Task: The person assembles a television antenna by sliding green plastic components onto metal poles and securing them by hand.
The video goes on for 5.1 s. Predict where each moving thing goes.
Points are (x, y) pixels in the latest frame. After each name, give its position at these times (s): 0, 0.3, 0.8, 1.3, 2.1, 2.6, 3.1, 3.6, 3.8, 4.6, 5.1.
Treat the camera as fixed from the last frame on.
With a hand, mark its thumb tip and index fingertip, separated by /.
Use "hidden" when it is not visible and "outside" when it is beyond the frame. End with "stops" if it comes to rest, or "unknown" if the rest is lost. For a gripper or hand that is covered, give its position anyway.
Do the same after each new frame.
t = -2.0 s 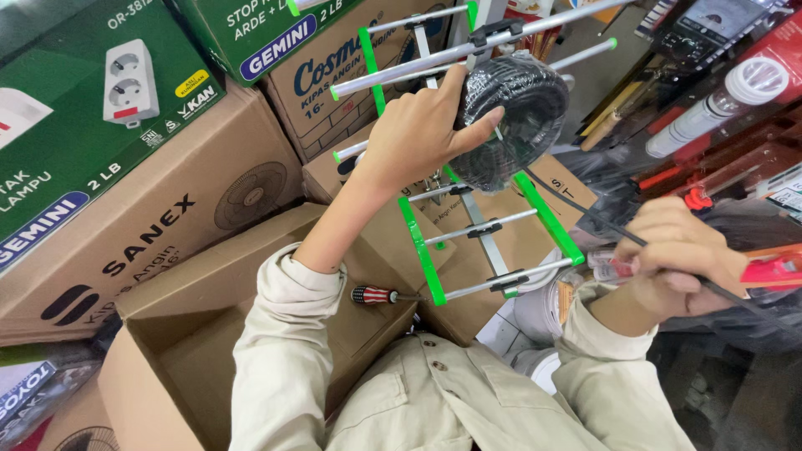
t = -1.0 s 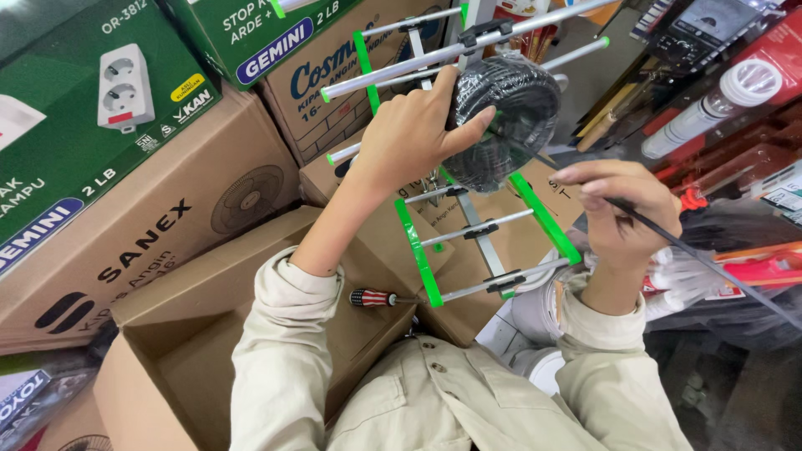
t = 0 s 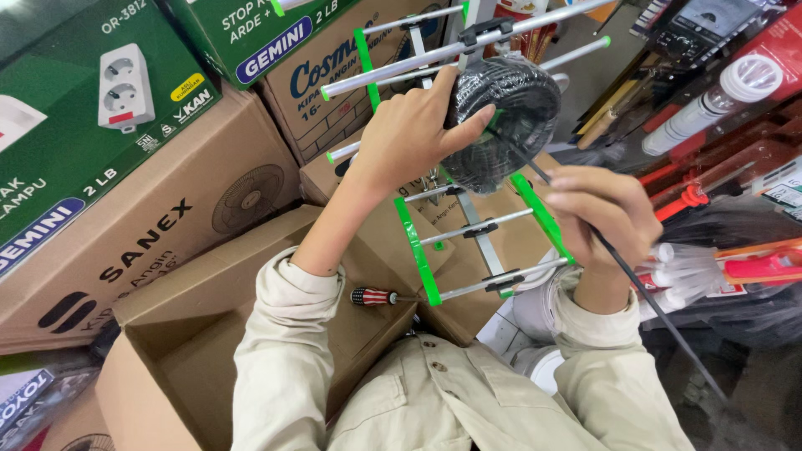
silver and green TV antenna: (446, 140) (445, 139) (444, 138) (451, 142) (446, 134) (445, 135) (438, 136) (434, 140) (433, 141) (427, 140) (424, 136)
plastic-wrapped black cable coil: (500, 121) (498, 120) (496, 119) (503, 124) (475, 122) (476, 122) (466, 122) (461, 133) (459, 139) (464, 140) (466, 129)
left hand: (489, 116)/(451, 73) (483, 114)/(448, 75) (482, 110)/(447, 79) (492, 119)/(453, 74) (456, 97)/(432, 77) (460, 105)/(430, 79) (456, 107)/(425, 87) (465, 125)/(418, 75) (465, 125)/(420, 80) (453, 104)/(419, 68) (414, 94)/(410, 61)
right hand: (542, 191)/(562, 194) (574, 225)/(602, 226) (583, 279)/(625, 266) (522, 216)/(550, 209) (580, 226)/(578, 225) (529, 199)/(526, 184) (500, 197)/(491, 188) (479, 178)/(456, 167) (484, 167)/(463, 159) (480, 149)/(488, 86) (489, 114)/(485, 62)

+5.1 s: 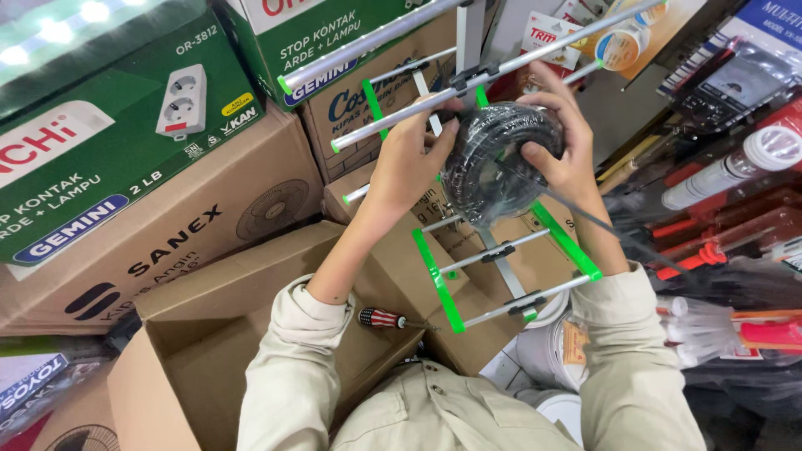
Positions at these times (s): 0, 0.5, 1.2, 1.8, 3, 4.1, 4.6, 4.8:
plastic-wrapped black cable coil: (501, 160) (513, 172) (518, 170) (513, 172) (507, 173) (475, 204) (465, 209) (466, 224)
left hand: (457, 125)/(456, 95) (448, 158)/(464, 114) (462, 76)/(463, 27) (452, 55)/(445, 33) (488, 100)/(502, 87) (491, 96)/(497, 83) (477, 102)/(483, 89) (484, 107)/(491, 95)
right hand: (525, 149)/(523, 101) (541, 163)/(532, 115) (550, 143)/(524, 106) (545, 142)/(520, 107) (531, 153)/(517, 107) (502, 219)/(473, 249) (489, 239)/(471, 233) (494, 233)/(488, 221)

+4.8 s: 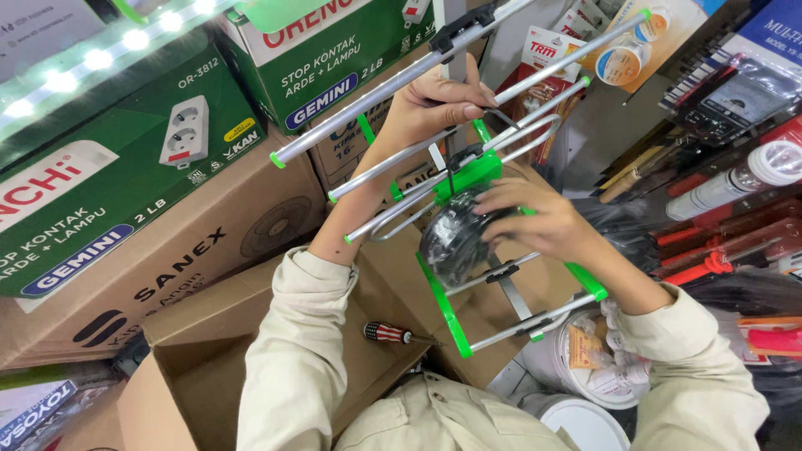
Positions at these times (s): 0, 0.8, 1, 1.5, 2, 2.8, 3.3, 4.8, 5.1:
silver and green TV antenna: (465, 178) (460, 189) (468, 188) (469, 182) (472, 184) (467, 178) (466, 178) (448, 181) (447, 182)
plastic-wrapped black cable coil: (465, 233) (484, 184) (496, 179) (492, 180) (490, 189) (490, 184) (488, 185) (470, 191) (470, 191)
left hand: (480, 118)/(487, 106) (496, 120)/(504, 107) (496, 119)/(504, 108) (499, 121)/(504, 99) (493, 123)/(497, 104) (474, 117)/(484, 118) (419, 62)/(433, 72) (448, 33)/(446, 44) (462, 50)/(451, 60)
right hand: (494, 242)/(486, 230) (635, 108)/(622, 119) (668, 70)/(642, 84) (587, 97)/(568, 89) (545, 122)/(540, 100) (551, 85)/(532, 84) (502, 76)/(495, 85) (500, 50)/(510, 58) (495, 52)/(505, 55)

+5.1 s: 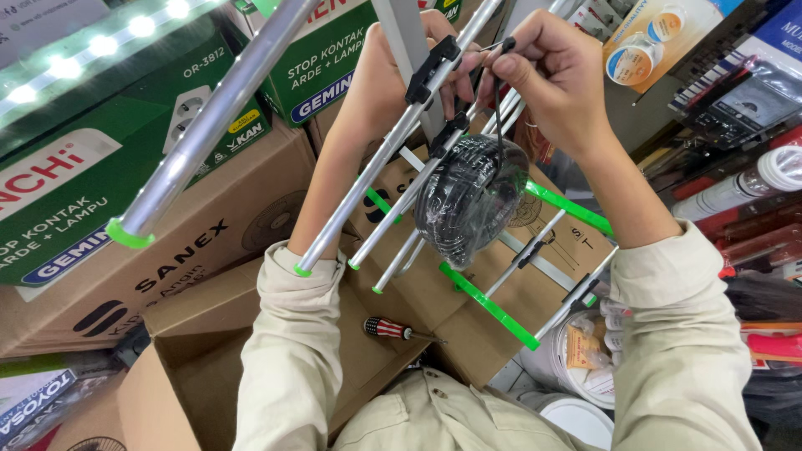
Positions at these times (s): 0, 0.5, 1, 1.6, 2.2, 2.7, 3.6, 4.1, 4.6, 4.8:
left hand: (468, 57)/(456, 66) (467, 70)/(451, 79) (470, 73)/(462, 79) (473, 80)/(476, 57) (472, 81)/(479, 72) (472, 75)/(469, 77) (460, 77)/(465, 79) (463, 72)/(467, 73) (442, 80)/(463, 65) (457, 73)/(467, 59)
right hand: (500, 60)/(510, 63) (498, 71)/(496, 74) (495, 72)/(489, 79) (486, 79)/(476, 86) (480, 83)/(497, 72) (490, 71)/(504, 63) (486, 61)/(500, 61) (490, 51)/(502, 52) (521, 184)/(523, 108) (492, 221)/(491, 137)

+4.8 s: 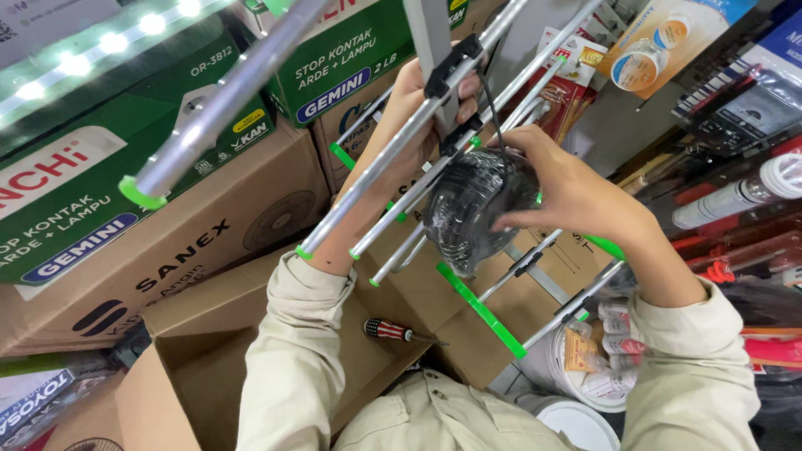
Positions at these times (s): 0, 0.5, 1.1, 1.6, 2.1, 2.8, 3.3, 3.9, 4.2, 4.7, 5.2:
plastic-wrapped black cable coil: (480, 207) (493, 188) (503, 213) (479, 190) (475, 188) (476, 199) (472, 196) (476, 200) (470, 210) (465, 221) (465, 224)
left hand: (465, 79)/(474, 65) (468, 58)/(467, 67) (474, 76)/(491, 59) (466, 76)/(469, 72) (458, 69)/(460, 71) (457, 65)/(466, 79) (461, 73)/(460, 83) (464, 74)/(476, 74) (459, 75)/(468, 74) (463, 88)/(473, 79) (473, 91)/(480, 82)
right hand: (496, 226)/(497, 143) (513, 178)/(510, 121) (543, 185)/(517, 135) (502, 181)/(515, 115) (499, 172)/(490, 111) (493, 187)/(493, 123) (497, 194)/(498, 114) (508, 205)/(479, 116) (509, 212)/(484, 113) (509, 58)/(499, 38) (504, 58)/(500, 61)

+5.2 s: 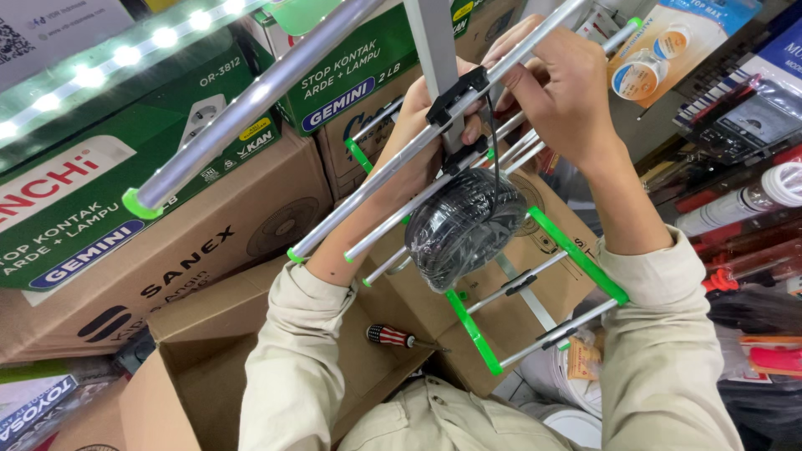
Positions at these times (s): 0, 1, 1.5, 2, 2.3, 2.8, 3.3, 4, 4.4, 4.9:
plastic-wrapped black cable coil: (464, 228) (461, 225) (458, 223) (456, 224) (454, 219) (455, 230) (460, 209) (472, 230) (469, 232) (489, 194)
left hand: (472, 94)/(480, 85) (455, 87)/(471, 91) (457, 98)/(472, 100) (424, 110)/(450, 126) (425, 169)/(453, 108) (413, 229)/(398, 130) (434, 245)/(396, 188) (472, 274)/(416, 202) (455, 252)/(429, 190) (469, 210)/(463, 132)
right hand: (504, 61)/(500, 63) (513, 44)/(519, 51) (528, 26)/(532, 37) (528, 22)/(530, 30) (539, 16)/(543, 27) (524, 26)/(526, 37) (554, 15)/(557, 7) (536, 27)/(539, 39) (539, 35)/(539, 33) (570, 35)/(578, 50)

